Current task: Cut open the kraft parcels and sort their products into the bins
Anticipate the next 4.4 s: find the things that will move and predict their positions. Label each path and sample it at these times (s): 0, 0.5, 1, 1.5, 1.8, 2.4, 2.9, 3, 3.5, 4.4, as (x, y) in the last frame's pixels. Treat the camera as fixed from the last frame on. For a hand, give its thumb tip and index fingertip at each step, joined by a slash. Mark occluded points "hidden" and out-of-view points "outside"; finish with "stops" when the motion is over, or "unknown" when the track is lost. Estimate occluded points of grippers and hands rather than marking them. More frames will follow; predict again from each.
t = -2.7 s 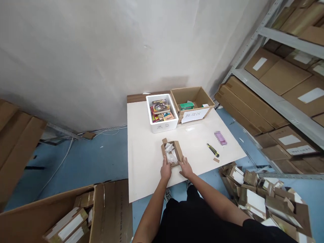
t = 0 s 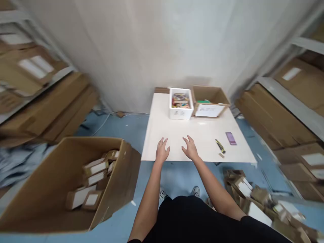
taped kraft parcel with white label: hidden (99, 168) (99, 168) (99, 168) (99, 168) (99, 168) (102, 167) (105, 169) (104, 169) (87, 152)
left hand: (168, 147)/(168, 139) (100, 180)/(95, 174) (85, 186)/(79, 183) (74, 210)/(68, 208) (71, 211)/(65, 209) (92, 184)/(86, 180) (96, 173)/(90, 172) (97, 175)/(89, 179) (100, 173)/(92, 176) (78, 167)/(64, 159)
right hand: (183, 147)/(182, 138) (120, 163)/(114, 157) (99, 167)/(91, 162) (84, 183)/(74, 181) (77, 188)/(68, 187) (96, 173)/(90, 170) (106, 167)/(101, 161) (104, 171)/(101, 164) (104, 167)/(98, 162) (91, 160)/(82, 146)

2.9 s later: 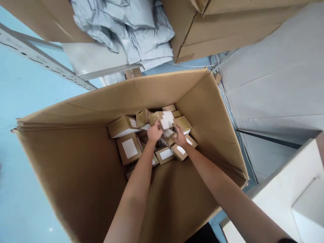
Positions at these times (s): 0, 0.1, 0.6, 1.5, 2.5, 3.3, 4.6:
taped kraft parcel with white label: (163, 121) (161, 126) (164, 130) (237, 170) outside outside (269, 235)
left hand: (159, 128)/(155, 117) (156, 130)/(147, 121) (164, 139)/(154, 128) outside/(270, 220) outside outside outside
right hand: (171, 136)/(173, 124) (165, 137)/(170, 124) (172, 139)/(174, 125) outside outside outside outside

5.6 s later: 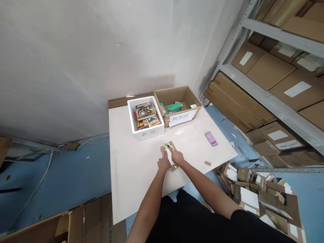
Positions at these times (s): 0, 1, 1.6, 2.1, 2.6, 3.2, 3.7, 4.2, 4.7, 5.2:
taped kraft parcel with white label: (170, 155) (169, 154) (171, 155) (164, 159) stops
black and yellow utility knife: (170, 148) (173, 156) (187, 164) (180, 151) (183, 160) (180, 159) (180, 162) (184, 166) (173, 147) (177, 162)
left hand: (172, 167)/(167, 150) (172, 166)/(167, 149) (172, 166)/(168, 151) (168, 171)/(162, 162) (166, 168)/(166, 159) (166, 168)/(167, 159) (167, 168)/(167, 159) (165, 165)/(165, 158) (158, 171)/(160, 168) (158, 166)/(164, 155)
right hand: (173, 154)/(170, 147) (175, 166)/(173, 156) (189, 170)/(189, 160) (174, 156)/(182, 149) (182, 160)/(182, 159) (180, 160)/(181, 162) (181, 165)/(182, 166) (181, 165)/(183, 167) (167, 151)/(174, 148) (169, 167)/(177, 162)

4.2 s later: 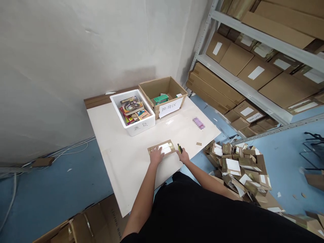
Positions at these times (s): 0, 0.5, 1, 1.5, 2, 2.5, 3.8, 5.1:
taped kraft parcel with white label: (162, 149) (161, 149) (160, 149) (158, 152) (159, 151) (158, 152) (155, 153) (156, 154)
black and yellow utility knife: (180, 149) (167, 135) (173, 148) (172, 139) (171, 145) (173, 148) (170, 148) (151, 144)
left hand: (162, 153)/(161, 147) (157, 160)/(158, 156) (156, 155)/(160, 145) (162, 158)/(161, 149) (164, 156)/(161, 149) (165, 157)/(162, 149) (149, 159)/(146, 156) (157, 159)/(150, 148)
right hand: (177, 150)/(179, 151) (162, 140)/(168, 136) (167, 154)/(173, 149) (171, 141)/(171, 140) (170, 149)/(172, 147) (175, 154)/(174, 151) (167, 144)/(167, 146) (150, 147)/(150, 143)

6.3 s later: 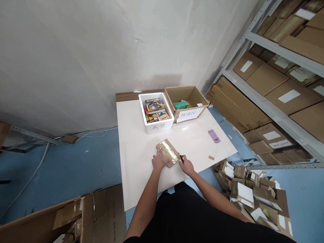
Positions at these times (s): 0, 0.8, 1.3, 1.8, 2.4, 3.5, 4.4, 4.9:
black and yellow utility knife: (182, 159) (183, 148) (182, 151) (184, 157) (183, 145) (182, 143) (182, 150) (184, 155)
left hand: (170, 159)/(163, 148) (168, 159)/(168, 151) (169, 159)/(167, 151) (169, 160)/(167, 151) (164, 165)/(164, 159) (171, 163)/(171, 157) stops
right hand: (180, 161)/(181, 157) (182, 148)/(182, 148) (181, 152)/(182, 153) (184, 158)/(184, 160) (176, 146)/(182, 146) (178, 147)/(182, 145) (182, 155)/(182, 154) (183, 161)/(183, 159)

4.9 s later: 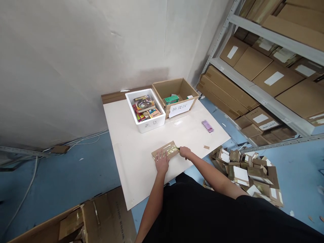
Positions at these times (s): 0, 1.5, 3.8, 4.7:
taped kraft parcel with white label: (165, 152) (165, 150) (171, 152) (172, 153)
black and yellow utility knife: (179, 149) (185, 142) stops
left hand: (168, 159)/(167, 152) (162, 152)/(155, 148) (165, 156)/(164, 159) (170, 160)/(172, 160)
right hand: (179, 155)/(179, 153) (169, 149)/(176, 140) unknown

